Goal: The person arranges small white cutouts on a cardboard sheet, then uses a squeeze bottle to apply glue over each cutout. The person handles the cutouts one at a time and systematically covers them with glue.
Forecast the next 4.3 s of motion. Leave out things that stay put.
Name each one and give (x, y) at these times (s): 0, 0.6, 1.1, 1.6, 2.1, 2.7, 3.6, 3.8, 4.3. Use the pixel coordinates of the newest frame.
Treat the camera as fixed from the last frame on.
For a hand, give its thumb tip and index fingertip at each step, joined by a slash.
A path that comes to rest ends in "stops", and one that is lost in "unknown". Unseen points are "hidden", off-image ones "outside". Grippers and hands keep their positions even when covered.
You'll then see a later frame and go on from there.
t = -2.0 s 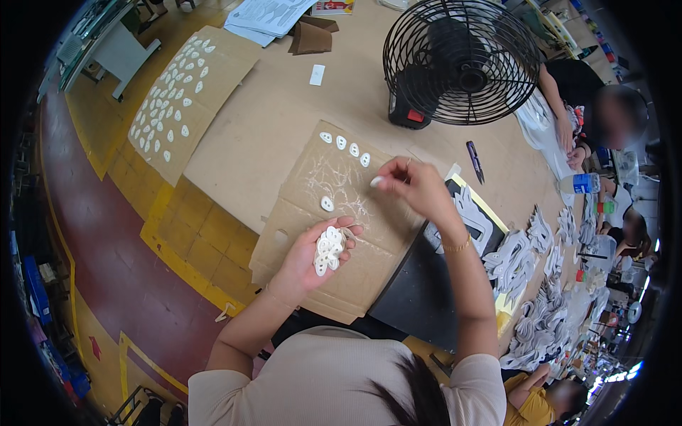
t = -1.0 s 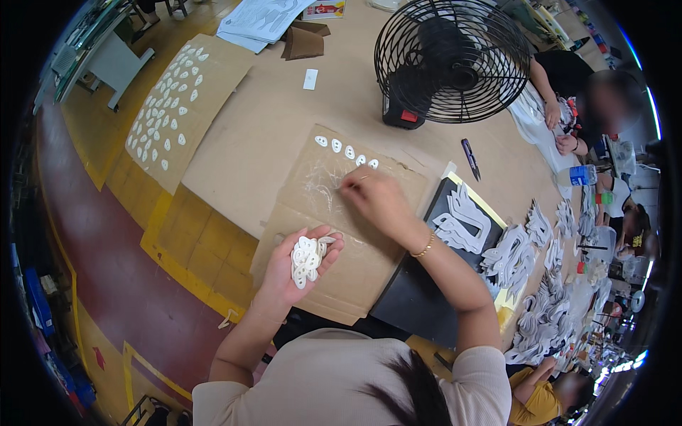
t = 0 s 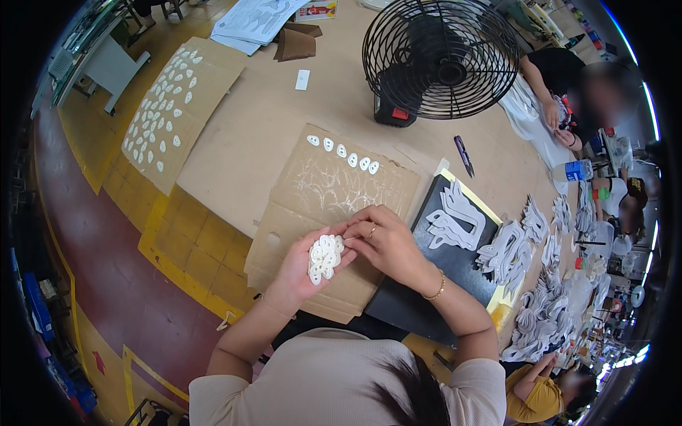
small white oval cutout: (340, 241) (367, 200) (385, 174) stops
small white oval cutout: hidden hidden (341, 236) (371, 209) (395, 187) stops
small white oval cutout: hidden hidden hidden hidden (348, 235) (363, 218) (384, 195) stops
left hand: (322, 228)/(346, 226) (320, 228)/(346, 227) (329, 225)/(353, 225) (332, 226)/(356, 228) (334, 223)/(358, 225) (336, 230)/(357, 229) (334, 231)/(354, 228) (330, 230)/(351, 226) (325, 229)/(348, 228)
right hand: (354, 240)/(351, 231) (391, 186)/(387, 176) (346, 247)/(348, 229) (405, 187)/(405, 185) (350, 246)/(351, 230) (386, 189)/(392, 182) (372, 184)/(380, 179) (361, 196)/(367, 185) (348, 212)/(349, 204)

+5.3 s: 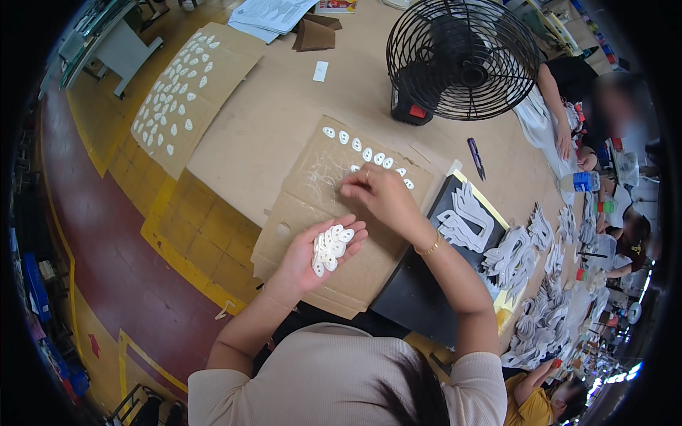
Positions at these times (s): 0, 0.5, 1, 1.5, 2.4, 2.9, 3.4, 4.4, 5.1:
handful of small white cutouts: (330, 248) (326, 247) (326, 243) (325, 248) (326, 242) (320, 239) (314, 245) (310, 251) (308, 250)
left hand: (330, 221)/(352, 217) (322, 221)/(345, 217) (324, 217)/(345, 212) (319, 220)/(340, 216) (318, 212)/(334, 213) (314, 212)/(335, 209) (308, 218)/(330, 214) (305, 227)/(327, 221) (302, 225)/(325, 221)
right hand: (347, 193)/(349, 185) (336, 195)/(340, 185) (356, 191)/(360, 185) (338, 225)/(336, 215) (326, 224)/(321, 211) (321, 183)/(325, 178) (306, 212)/(302, 197) (325, 180)/(323, 168) (339, 206)/(340, 199)

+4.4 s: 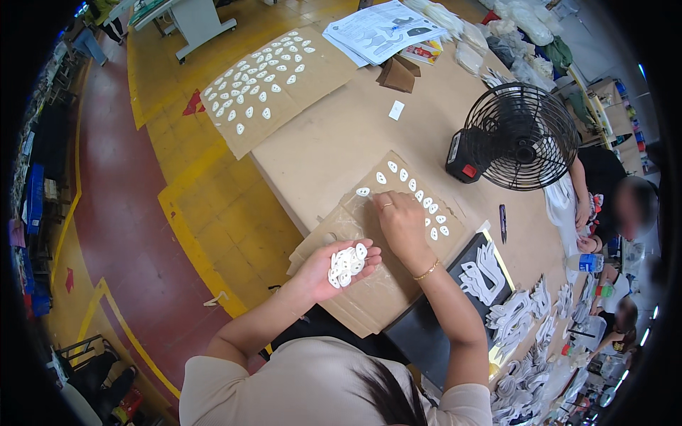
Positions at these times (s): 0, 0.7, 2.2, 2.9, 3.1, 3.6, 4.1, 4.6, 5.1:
handful of small white cutouts: (346, 265) (344, 264) (340, 277) (342, 273) (342, 271) (350, 278) (346, 278) (349, 278) (350, 281)
small white oval cutout: hidden hidden hidden hidden hidden (369, 268) (383, 235) stops
small white oval cutout: hidden hidden hidden hidden hidden hidden hidden (369, 267) (386, 253)
left hand: (349, 242)/(369, 242) (346, 240)/(367, 242) (343, 250)/(360, 254) (343, 246)/(366, 250) (345, 244)/(368, 246) (353, 251)/(373, 255) (350, 253)/(371, 256) (352, 253)/(375, 255) (356, 256)/(378, 260)
right hand: (378, 206)/(379, 195) (385, 232)/(388, 227) (358, 269)/(362, 262) (377, 216)/(384, 213) (368, 238)/(372, 231) (379, 270)/(374, 258) (390, 246)/(391, 237) (374, 277)/(374, 260) (407, 240)/(411, 234)

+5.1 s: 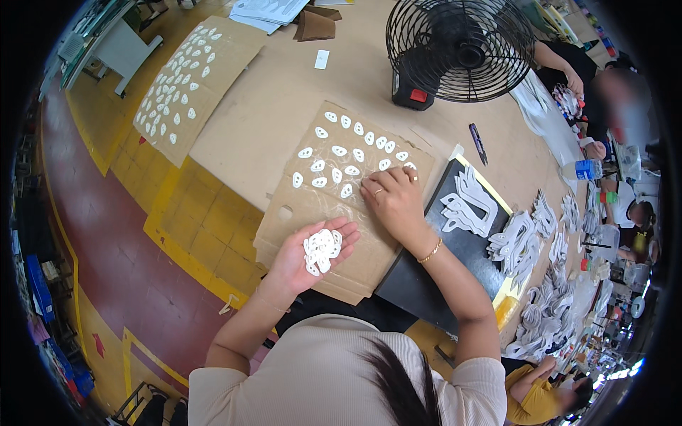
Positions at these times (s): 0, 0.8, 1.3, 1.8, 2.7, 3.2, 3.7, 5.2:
handful of small white cutouts: (322, 250) (324, 250) (314, 245) (310, 240) (321, 241) (319, 240) (330, 248) (342, 250)
small white oval cutout: (347, 211) (368, 181) stops
small white oval cutout: hidden (337, 235) (327, 151) (321, 147) stops
left hand: (319, 223)/(345, 220) (321, 224)/(344, 217) (311, 219)/(337, 211) (304, 210)/(330, 205) (316, 213)/(340, 211) (314, 212)/(339, 207) (329, 221)/(355, 218) (342, 225)/(365, 226)
right hand: (369, 189)/(371, 182) (346, 241)/(345, 230) (330, 150)/(333, 146) (314, 202)/(318, 190) (342, 131)/(338, 126) (346, 184)/(337, 171) (386, 194)/(388, 188) (389, 221)/(392, 214)

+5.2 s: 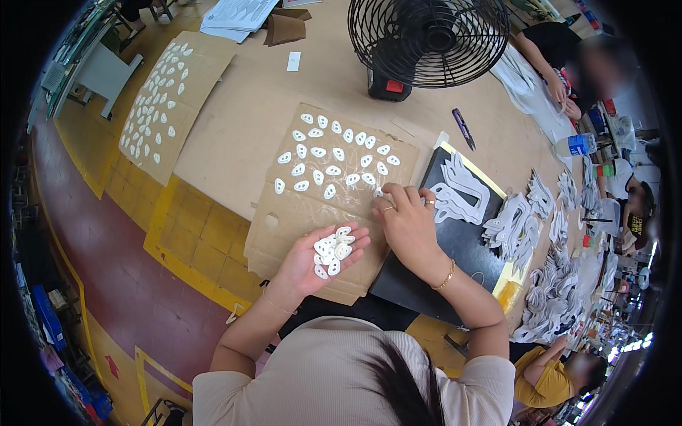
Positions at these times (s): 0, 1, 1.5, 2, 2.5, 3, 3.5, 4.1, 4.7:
handful of small white cutouts: (332, 251) (328, 253) (329, 252) (320, 253) (320, 254) (311, 273) stops
left hand: (330, 227)/(354, 226) (321, 226)/(344, 225) (325, 226)/(351, 224) (318, 225)/(343, 221) (315, 228)/(341, 223) (306, 245)/(331, 243) (307, 240)/(332, 239) (301, 234)/(326, 235) (295, 240)/(326, 241)
right hand: (378, 219)/(380, 211) (351, 237)/(353, 228) (363, 209)/(366, 200) (365, 220)/(369, 216) (343, 249)/(340, 233) (335, 228)/(338, 215) (328, 237)/(329, 228) (313, 259)/(314, 245) (304, 226)/(308, 217)

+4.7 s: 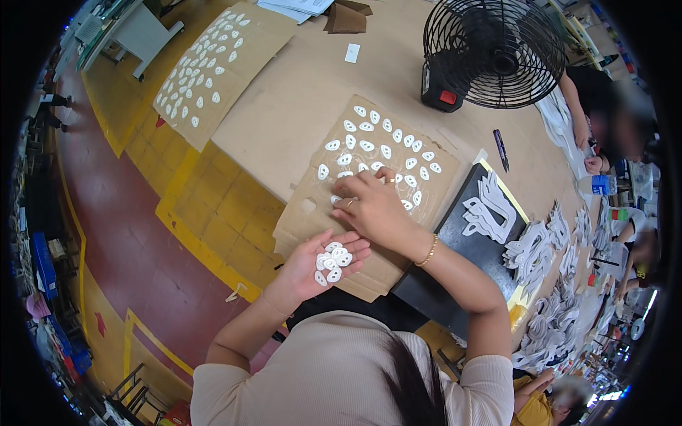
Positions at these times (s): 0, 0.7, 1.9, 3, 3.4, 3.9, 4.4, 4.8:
handful of small white cutouts: (332, 262) (332, 267) (331, 272) (329, 273) (331, 276) (337, 280) (332, 278) (330, 276)
small white oval cutout: hidden hidden hidden hidden (347, 263) (364, 253) (368, 222) (371, 199)
left hand: (327, 229)/(357, 235) (333, 234)/(359, 239) (334, 242)/(356, 242) (334, 247)/(356, 247) (332, 247)/(360, 245) (345, 252)/(369, 251) (341, 250)/(363, 249) (339, 248)/(362, 247)
right hand: (340, 216)/(345, 208) (330, 196)/(335, 191) (350, 243)/(360, 238) (369, 231)/(377, 225) (356, 273)/(357, 258) (375, 259)/(379, 255) (383, 201)/(382, 195) (382, 212)/(375, 203)

